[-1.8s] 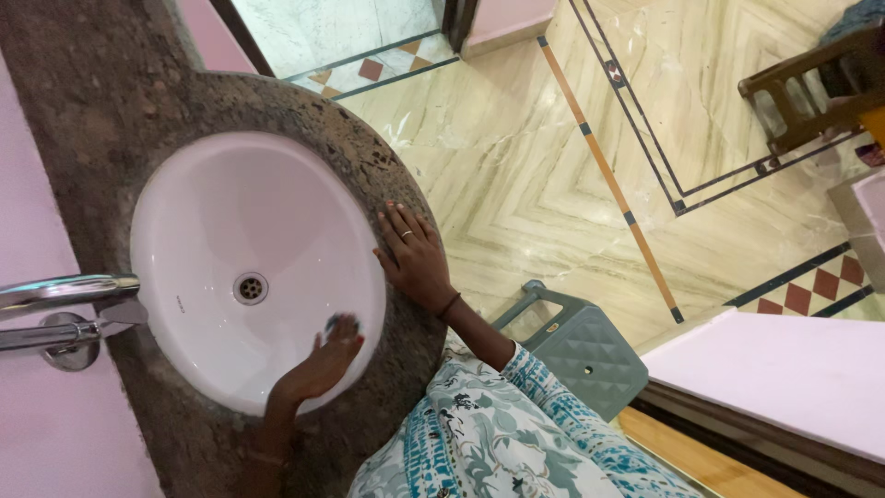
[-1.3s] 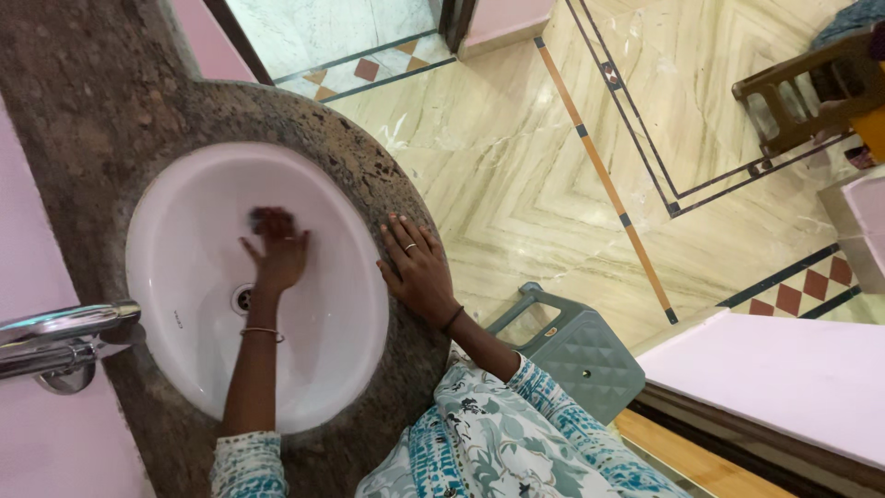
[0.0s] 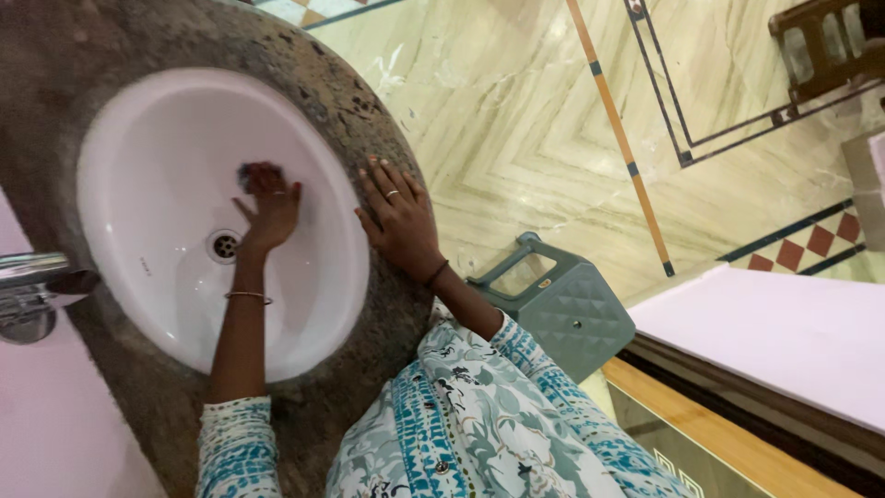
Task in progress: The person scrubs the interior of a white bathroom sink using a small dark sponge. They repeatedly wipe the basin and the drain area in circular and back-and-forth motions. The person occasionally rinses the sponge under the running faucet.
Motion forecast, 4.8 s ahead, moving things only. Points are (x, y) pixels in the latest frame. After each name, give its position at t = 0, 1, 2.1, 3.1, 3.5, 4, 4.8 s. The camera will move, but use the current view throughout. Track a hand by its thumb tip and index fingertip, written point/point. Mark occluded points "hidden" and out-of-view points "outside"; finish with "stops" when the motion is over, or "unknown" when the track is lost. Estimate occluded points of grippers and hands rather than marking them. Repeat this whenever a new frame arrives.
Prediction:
small dark blue-green sponge: (259, 177) (321, 248) (340, 241) (329, 213) (326, 202) (204, 250) (223, 181)
left hand: (301, 189)/(272, 166) (343, 261)/(329, 247) (358, 267)/(340, 242) (348, 294)/(313, 334) (353, 219)/(330, 189) (271, 261)/(218, 246) (286, 189)/(230, 167)

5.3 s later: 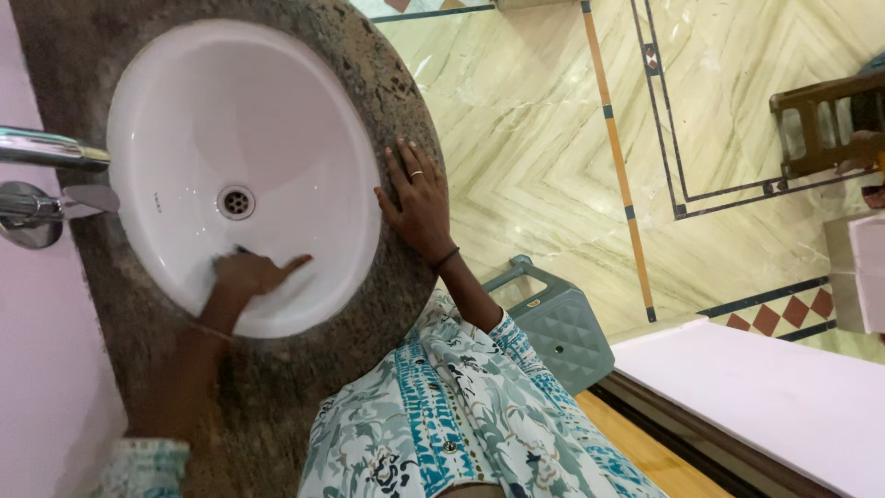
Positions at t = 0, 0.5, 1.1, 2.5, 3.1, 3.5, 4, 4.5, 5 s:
small dark blue-green sponge: (235, 256) (342, 247) (337, 145) (187, 252) (165, 90) (146, 201) (296, 54) (312, 318) (361, 243)
left hand: (304, 269)/(255, 246) (362, 263)/(358, 258) (182, 239)/(190, 225) (121, 256)/(119, 242) (126, 253)/(120, 240) (135, 251)/(136, 236) (134, 246)/(139, 233) (146, 242)/(152, 230) (147, 243)/(152, 228)
right hand: (376, 190)/(389, 148) (354, 246)/(341, 228) (346, 198)/(341, 158) (209, 274)/(179, 255) (198, 127)/(151, 93) (199, 202)/(160, 207) (315, 62)/(279, 37) (317, 341)/(315, 329) (359, 274)/(366, 259)

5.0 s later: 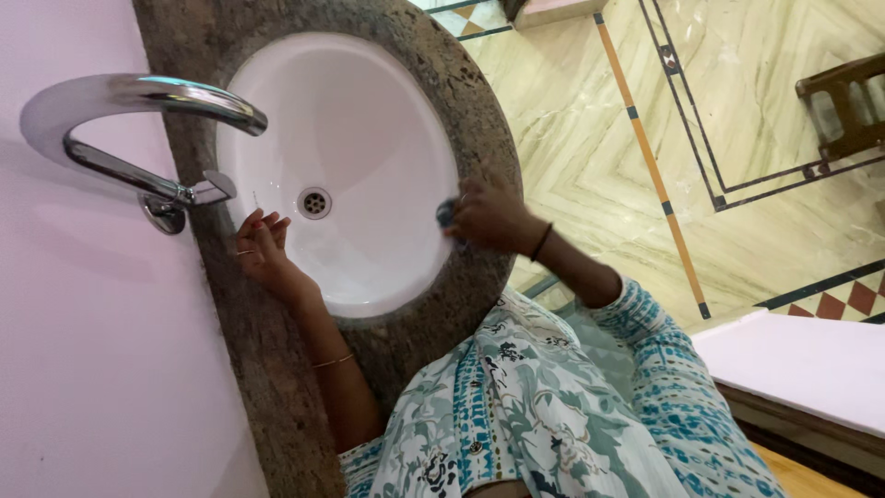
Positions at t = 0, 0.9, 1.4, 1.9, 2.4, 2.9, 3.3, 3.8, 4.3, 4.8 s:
small dark blue-green sponge: (448, 214) (390, 258) (339, 276) (307, 254) (385, 159) (283, 150) (306, 104) (415, 189) (284, 157) (343, 100)
right hand: (449, 243)/(452, 232) (393, 266)/(405, 252) (333, 273)/(329, 260) (338, 261)/(328, 261) (391, 182)/(392, 172) (305, 168)/(288, 159) (319, 138)/(309, 126) (406, 192)/(403, 185) (392, 173)/(394, 152) (366, 168)/(351, 120)

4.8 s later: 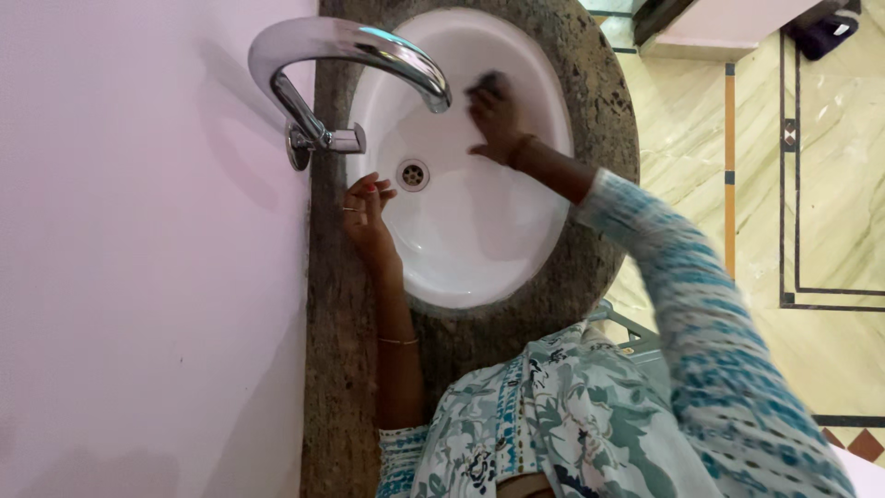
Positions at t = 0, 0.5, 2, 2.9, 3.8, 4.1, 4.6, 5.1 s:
small dark blue-green sponge: (488, 89) (543, 153) (637, 264) (515, 1) (487, 293) (619, 237) (596, 275) (604, 219)
left hand: (370, 186)/(374, 178) (374, 184)/(378, 175) (566, 305)/(543, 257) (505, 54)/(463, 12) (465, 309)/(427, 291) (571, 283)/(537, 230) (542, 309)/(513, 289) (442, 249)/(459, 231)
right hand: (470, 156)/(473, 105) (520, 202)/(524, 164) (592, 245)/(587, 235) (593, 245)/(592, 236) (594, 247)/(590, 239) (592, 245)/(590, 237) (530, 289)/(529, 270) (540, 251)/(533, 215)

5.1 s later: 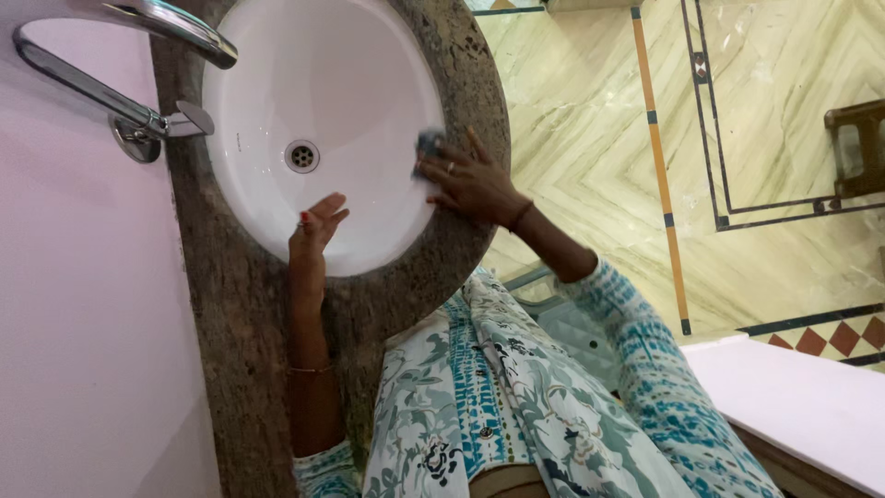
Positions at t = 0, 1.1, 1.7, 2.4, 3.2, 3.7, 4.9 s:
small dark blue-green sponge: (430, 149) (307, 238) (294, 54) (368, 31) (356, 42) hidden (317, 64)
left hand: (309, 214)/(336, 197) (258, 229)/(236, 204) (269, 220)/(243, 196) (272, 218)/(256, 193) (273, 220)/(269, 194) (279, 217)/(271, 192) (272, 219)/(263, 197)
right hand: (424, 203)/(412, 170) (317, 243)/(304, 236) (257, 62)/(262, 53) (388, 70)/(386, 50) (320, 88)/(349, 43) (353, 238)/(340, 237) (337, 102)/(312, 67)

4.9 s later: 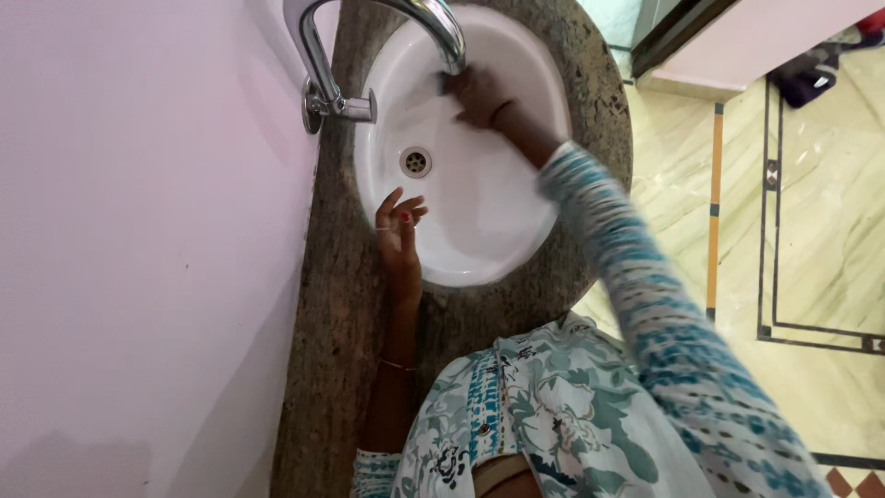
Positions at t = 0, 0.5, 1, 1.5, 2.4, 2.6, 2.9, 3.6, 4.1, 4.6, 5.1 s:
small dark blue-green sponge: (451, 83) (509, 175) (398, 193) (437, 255) (498, 23) (427, 32) (389, 201) (514, 251) (501, 222) (451, 192) (535, 172)
left hand: (406, 214)/(399, 191) (398, 218)/(388, 199) (396, 216)/(384, 197) (389, 221)/(373, 204) (394, 222)/(371, 206) (399, 223)/(374, 205) (403, 226)/(378, 209) (478, 243)/(451, 208) (544, 277)/(538, 240) (501, 221)/(475, 192) (540, 218)/(533, 190)
right hand: (457, 120)/(445, 84) (506, 186)/(511, 178) (409, 231)/(392, 219) (452, 262)/(445, 258) (502, 55)/(498, 8) (449, 70)/(429, 32) (414, 216)/(381, 213) (519, 265)/(511, 262) (595, 213)/(581, 206) (600, 206)/(585, 197) (597, 203)/(584, 195)

